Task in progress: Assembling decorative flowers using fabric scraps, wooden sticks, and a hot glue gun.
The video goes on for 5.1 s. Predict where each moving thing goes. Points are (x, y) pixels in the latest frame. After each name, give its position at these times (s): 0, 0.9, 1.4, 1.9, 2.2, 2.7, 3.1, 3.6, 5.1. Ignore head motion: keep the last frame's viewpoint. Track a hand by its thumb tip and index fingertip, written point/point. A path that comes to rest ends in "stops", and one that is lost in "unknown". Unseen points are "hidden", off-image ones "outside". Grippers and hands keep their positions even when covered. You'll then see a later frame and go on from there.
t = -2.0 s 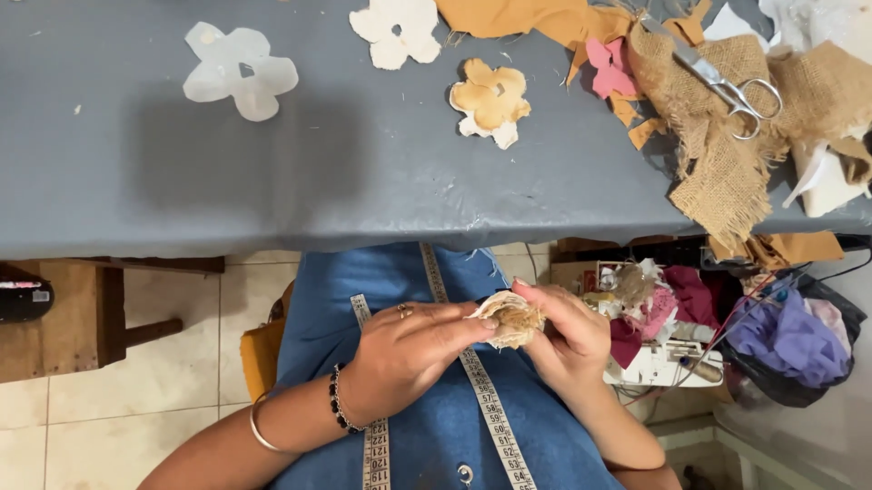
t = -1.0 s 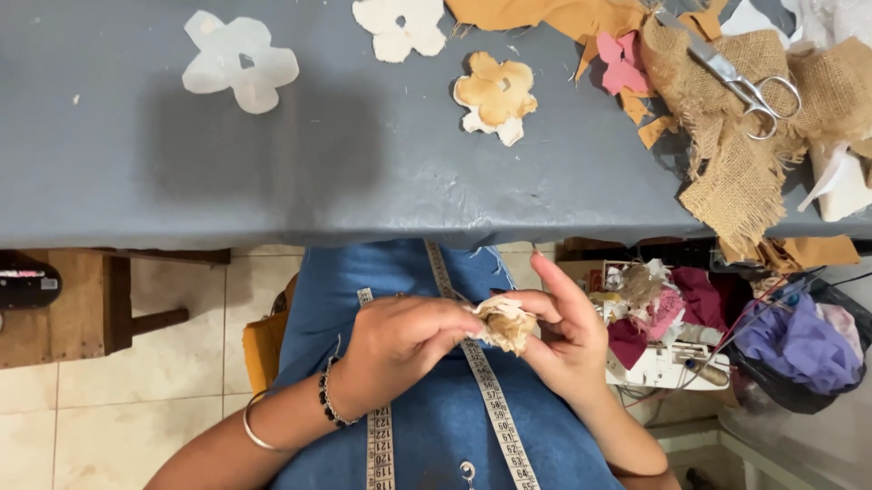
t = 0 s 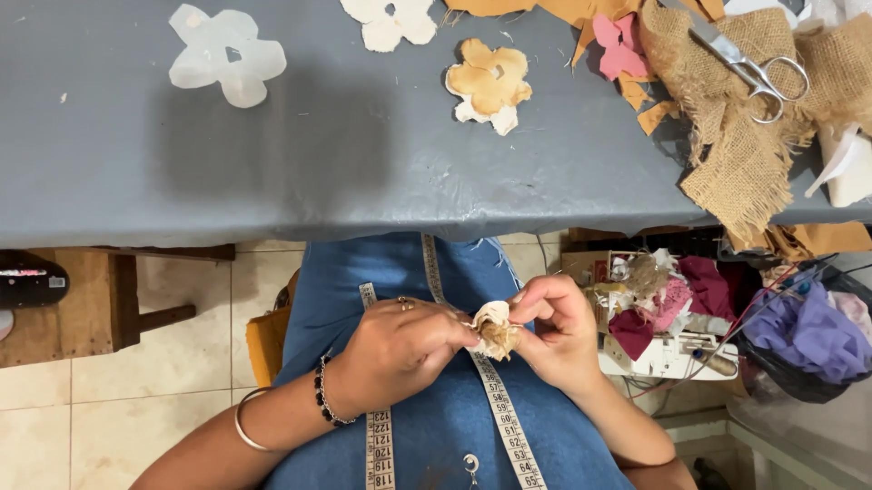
cream fabric flower on a wooden stick: (493, 331) (492, 319) (484, 313) (476, 308) (477, 303) (487, 280) (517, 234) (485, 220) outside
left hand: (453, 328)/(473, 338) (451, 317)/(478, 316) (457, 321)/(469, 304) (450, 311)/(469, 292) (451, 307)/(466, 281) (447, 299)/(461, 263) (455, 286)/(447, 233) (473, 255)/(467, 253) (58, 309)/(41, 296)
right hand: (503, 334)/(521, 300) (504, 318)/(500, 272) (500, 312)/(498, 270) (496, 303)/(495, 268) (503, 294)/(497, 266) (476, 309)/(474, 291) (481, 284)/(478, 280) (461, 275)/(465, 277) (689, 258)/(709, 269)

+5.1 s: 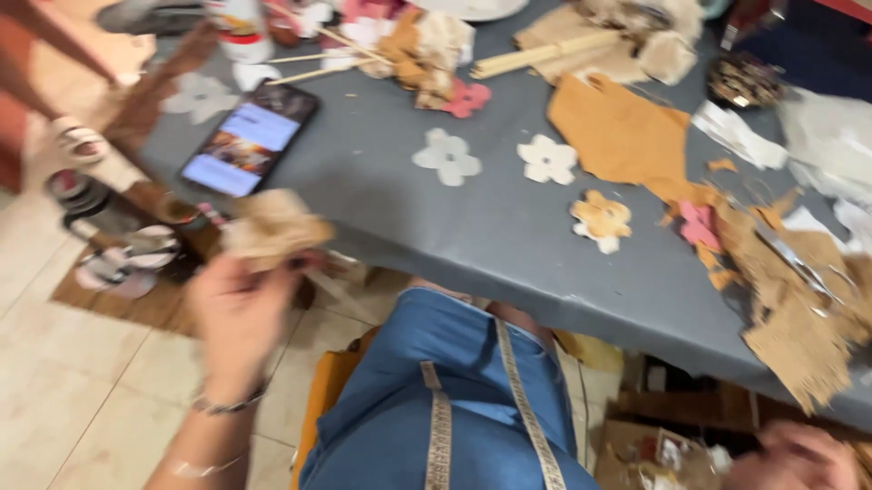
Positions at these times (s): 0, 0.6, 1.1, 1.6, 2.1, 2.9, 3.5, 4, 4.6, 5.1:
cream fabric flower on a wooden stick: (275, 229) (499, 310) (509, 322) (476, 298) (297, 247) (420, 262) (415, 271) (395, 291) (528, 244) (534, 313)
left hand: (301, 259)/(300, 247) (483, 340)/(486, 320) (490, 350)/(493, 331) (462, 331)/(465, 306) (320, 276)/(318, 257) (407, 286)/(404, 283) (392, 292)/(392, 292) (370, 297)/(373, 300) (507, 271)/(515, 267) (510, 316)/(517, 308)
right hand: (737, 406)/(755, 417) (500, 354)/(490, 342) (516, 352)/(514, 344) (529, 333)/(517, 336) (509, 346)/(501, 353) (649, 364)/(647, 343) (476, 324)/(474, 330) unknown

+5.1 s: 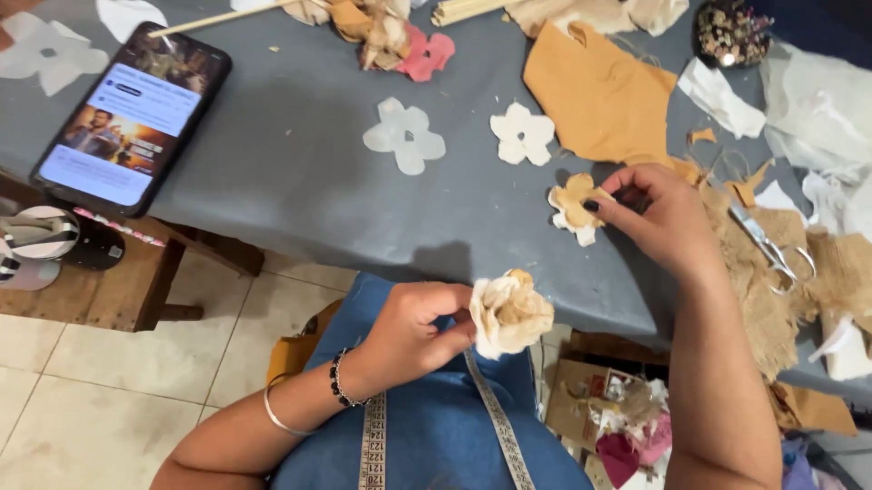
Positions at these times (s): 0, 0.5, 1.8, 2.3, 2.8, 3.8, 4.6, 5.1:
cream fabric flower on a wooden stick: (510, 314) (485, 301) (513, 278) (535, 286) (523, 277) (539, 167) stops
tan flower-shaped fabric cutout: (576, 201) (606, 199) (557, 272) (568, 289) (601, 272) stops
left hand: (484, 321)/(492, 313) (469, 328)/(476, 332) (514, 309)/(520, 303) (519, 307)/(524, 301) (515, 309)/(519, 307) (733, 329)/(756, 327) outside (590, 242)/(616, 246)
right hand: (595, 199)/(604, 196) (636, 196)/(625, 192) (566, 308)/(559, 301) (588, 299)/(585, 289) (657, 308)/(641, 294) outside unknown

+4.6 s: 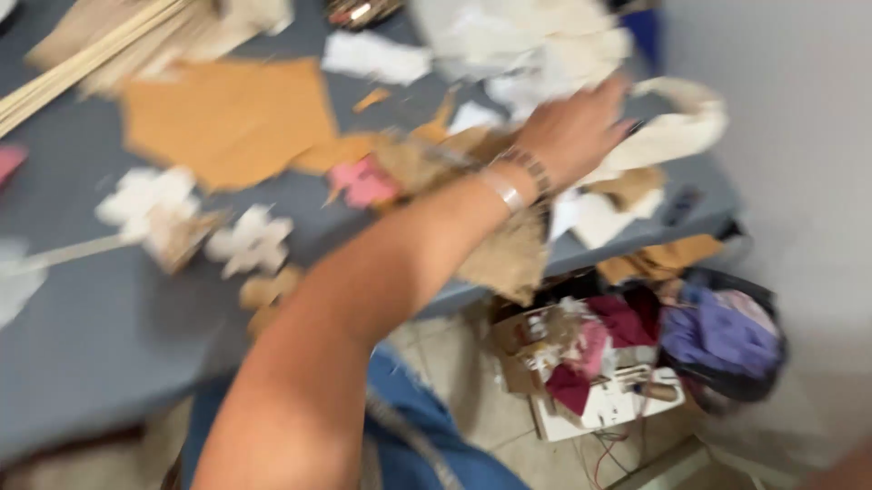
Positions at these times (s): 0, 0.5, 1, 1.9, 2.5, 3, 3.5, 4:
tan flower-shaped fabric cutout: (270, 295) (270, 295) (409, 256) (594, 297) (556, 289) (495, 354) outside (244, 364)
small white flower-shaped fabric cutout: (251, 241) (251, 241) (343, 282) hidden hidden (403, 361) (569, 278) (446, 122)
black hot glue gun: hidden hidden (784, 347) (759, 315) hidden hidden (706, 183) hidden
left hand: (618, 129)/(622, 87) (293, 265)/(313, 257) (411, 233)/(425, 241) (570, 291)/(570, 298) (520, 277)/(524, 288) (471, 343)/(472, 349) (178, 452)/(203, 433) (279, 350)/(259, 333)

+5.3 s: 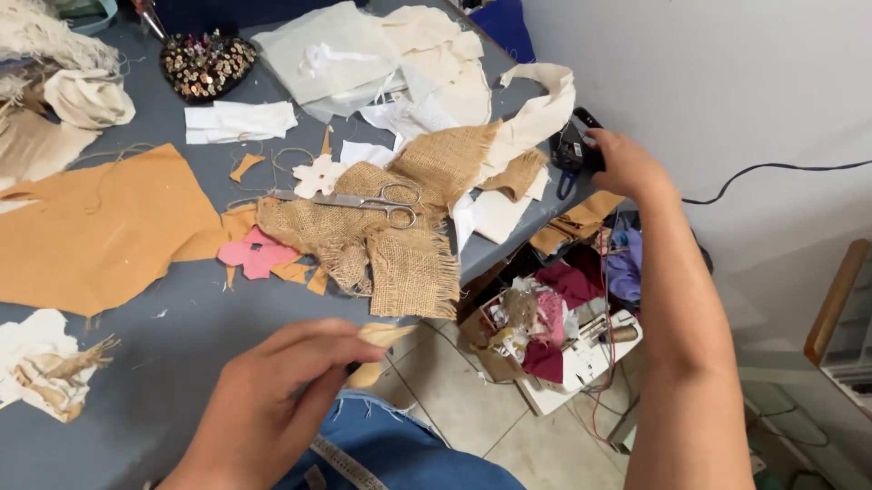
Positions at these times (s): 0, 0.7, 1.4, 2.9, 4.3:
tan flower-shaped fabric cutout: (380, 347) (570, 247) (590, 254) (579, 255) (309, 433)
black hot glue gun: (575, 150) (704, 344) (654, 311) (637, 304) (572, 169)
left hand: (342, 364)/(375, 360) (540, 255)/(579, 232) (556, 267)/(601, 233) (545, 275)/(594, 241) (293, 468)/(319, 420)
right hand: (601, 180)/(587, 131) (672, 338)/(675, 318) (626, 309)/(642, 290) (621, 299)/(635, 288) (356, 446)/(312, 392)

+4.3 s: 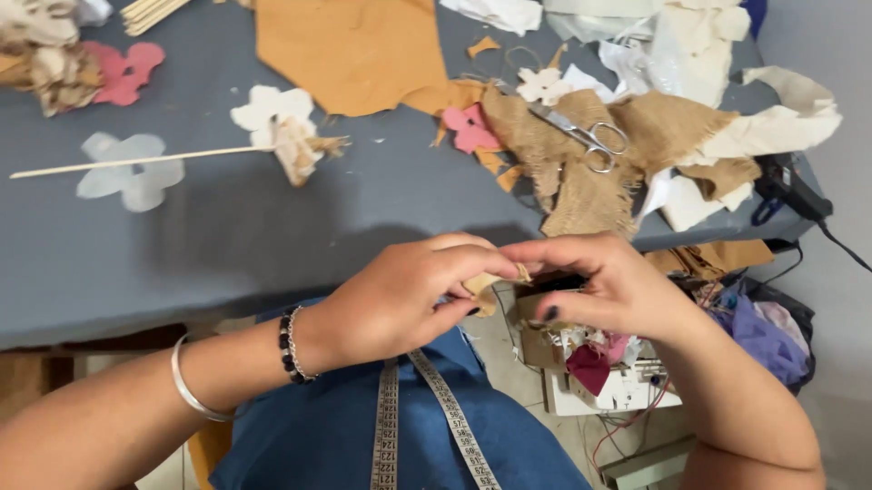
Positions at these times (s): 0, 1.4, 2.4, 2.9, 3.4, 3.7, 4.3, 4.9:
cream fabric flower on a wooden stick: (300, 150) (291, 109) (356, 302) (378, 282) (413, 304) (425, 272) (392, 248) (269, 233)
tan flower-shaped fabric cutout: (493, 283) (467, 258) (413, 317) (426, 314) (369, 296) (454, 299) (443, 282) (421, 284)
left hand: (469, 303)/(515, 275) (217, 104)/(230, 119) (364, 368)/(370, 344) (376, 332)/(364, 315) (406, 340)/(401, 322) (404, 315)/(398, 310) (391, 309)/(395, 321) (294, 287)/(302, 281)
right hand: (531, 313)/(499, 254) (494, 228)/(468, 222) (374, 258)/(340, 259) (404, 259)/(372, 256) (426, 247)/(386, 244) (461, 247)/(428, 247) (449, 235)/(431, 246) (452, 250)/(411, 246)

